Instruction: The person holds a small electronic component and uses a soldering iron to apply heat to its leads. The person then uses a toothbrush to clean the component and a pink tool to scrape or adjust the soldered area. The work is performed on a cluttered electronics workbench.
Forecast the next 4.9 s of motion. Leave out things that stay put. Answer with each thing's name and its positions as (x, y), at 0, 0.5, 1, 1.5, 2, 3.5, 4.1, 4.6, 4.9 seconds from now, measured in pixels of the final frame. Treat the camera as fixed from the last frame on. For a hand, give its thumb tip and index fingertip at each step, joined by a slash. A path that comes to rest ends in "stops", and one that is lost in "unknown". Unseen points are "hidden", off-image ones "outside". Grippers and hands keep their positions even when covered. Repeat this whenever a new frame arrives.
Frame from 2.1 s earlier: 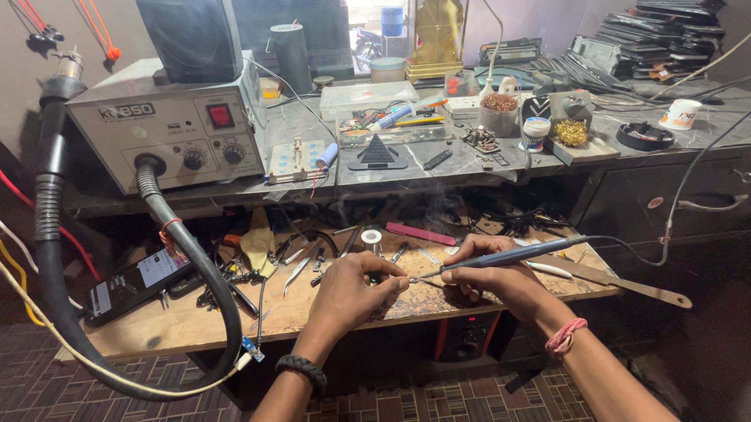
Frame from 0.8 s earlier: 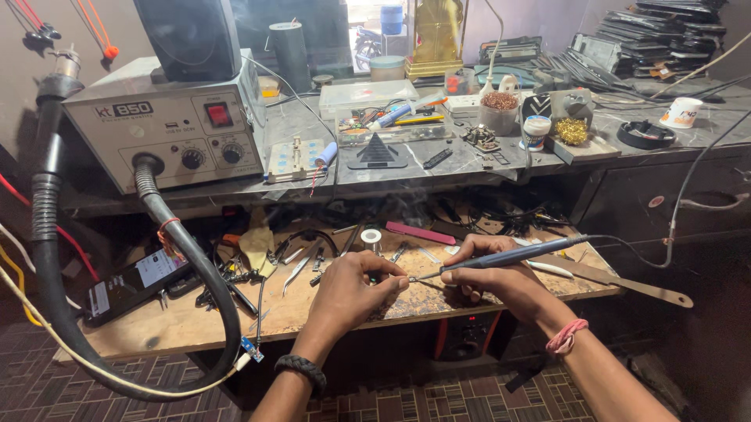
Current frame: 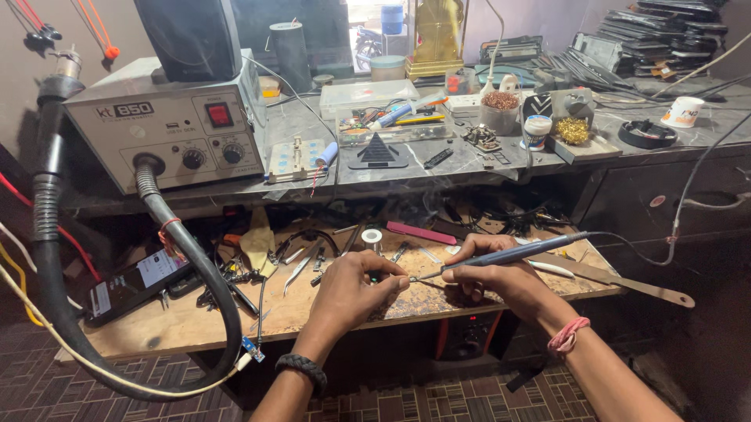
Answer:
right hand: (447, 275)/(452, 270) (448, 275)/(453, 270) (448, 274)/(451, 265) (453, 256)/(448, 248) (451, 251)/(447, 251) (443, 271)/(447, 268) stops

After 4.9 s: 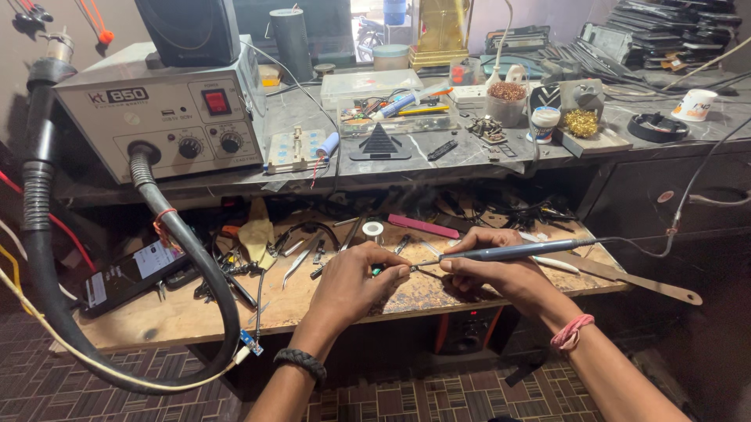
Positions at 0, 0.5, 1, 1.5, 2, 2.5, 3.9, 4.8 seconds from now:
blue soldering iron: (515, 251) (516, 249) (514, 249) (515, 248) (514, 248) (514, 248) (518, 251) (706, 149)
right hand: (448, 265)/(452, 261) (449, 264)/(453, 261) (449, 263)/(451, 260) (450, 262)/(453, 258) (451, 262)/(452, 258) (450, 262)/(453, 259) (447, 264)/(454, 262) (652, 142)/(652, 133)

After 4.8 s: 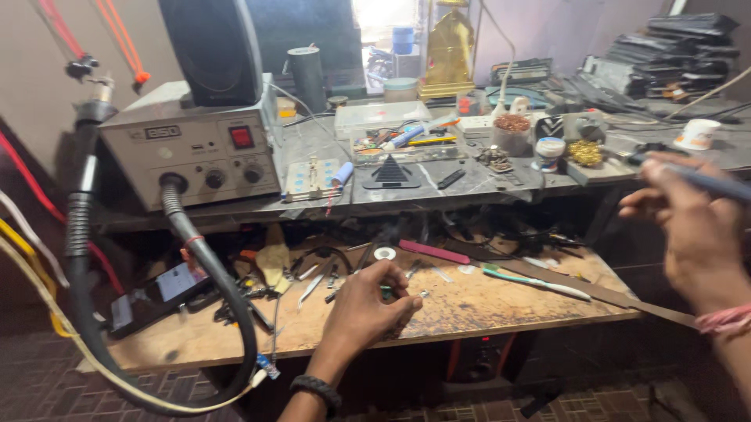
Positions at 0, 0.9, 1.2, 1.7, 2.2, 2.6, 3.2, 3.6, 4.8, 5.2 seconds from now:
blue soldering iron: (708, 182) (650, 118) (628, 118) (638, 106) (626, 109) stops
green and white toothbrush: (536, 282) (536, 282) (536, 282) (536, 282) (536, 282) (531, 288) (455, 328) (442, 330) (449, 332) (459, 329)
left hand: (419, 301)/(401, 289) (423, 305)/(403, 293) (423, 305)/(405, 294) (424, 303)/(404, 295) (423, 304)/(412, 292) (419, 303)/(413, 295) stops
right hand: (656, 173)/(656, 164) (636, 131)/(631, 139) (616, 116)/(614, 131) (591, 122)/(599, 126) (591, 200)/(602, 192) (525, 294)/(536, 283) (465, 339)/(452, 289) (450, 326)/(446, 303) (451, 312)/(451, 301) (461, 322)/(465, 300)

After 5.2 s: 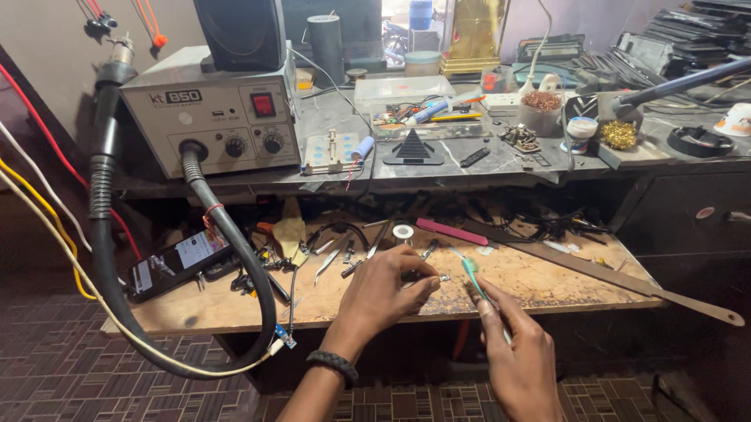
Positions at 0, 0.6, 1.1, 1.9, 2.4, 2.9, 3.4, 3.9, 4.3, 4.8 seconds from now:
green and white toothbrush: (489, 307) (477, 315) (466, 322) (472, 324) (466, 329) (472, 330) (467, 316) (460, 319) (467, 324) (469, 315)
right hand: (480, 302)/(484, 280) (471, 313)/(468, 281) (466, 323)/(463, 299) (466, 328)/(458, 289) (470, 339)/(458, 308) (473, 341)/(462, 304) (463, 316)/(456, 288) (460, 323)/(452, 283) (465, 331)/(460, 298) (468, 316)/(463, 283)

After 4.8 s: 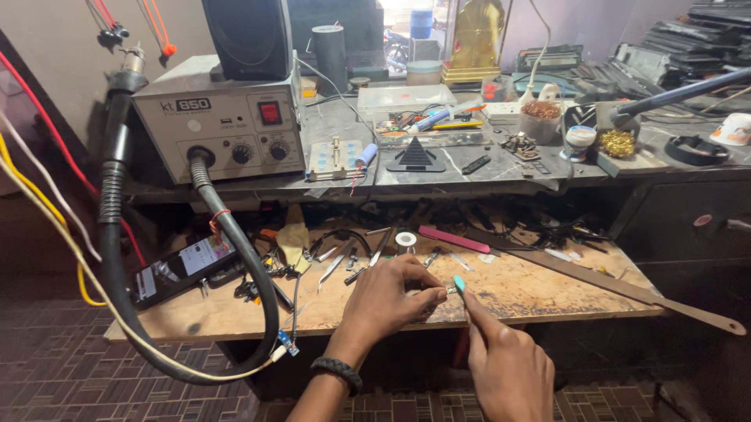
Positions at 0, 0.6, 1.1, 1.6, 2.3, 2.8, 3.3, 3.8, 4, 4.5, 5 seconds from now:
green and white toothbrush: (474, 322) (469, 331) (482, 319) (473, 320) (469, 330) (481, 294) (492, 280) (494, 286) (496, 281) (492, 288) (493, 288)
right hand: (473, 323)/(467, 290) (467, 340)/(460, 295) (477, 310)/(472, 285) (470, 315)/(465, 284) (471, 337)/(464, 299) (476, 298)/(456, 272) (480, 272)/(468, 276) (472, 282)/(471, 273) (474, 280)/(475, 272) (472, 286)/(473, 280) (472, 286)/(471, 281)

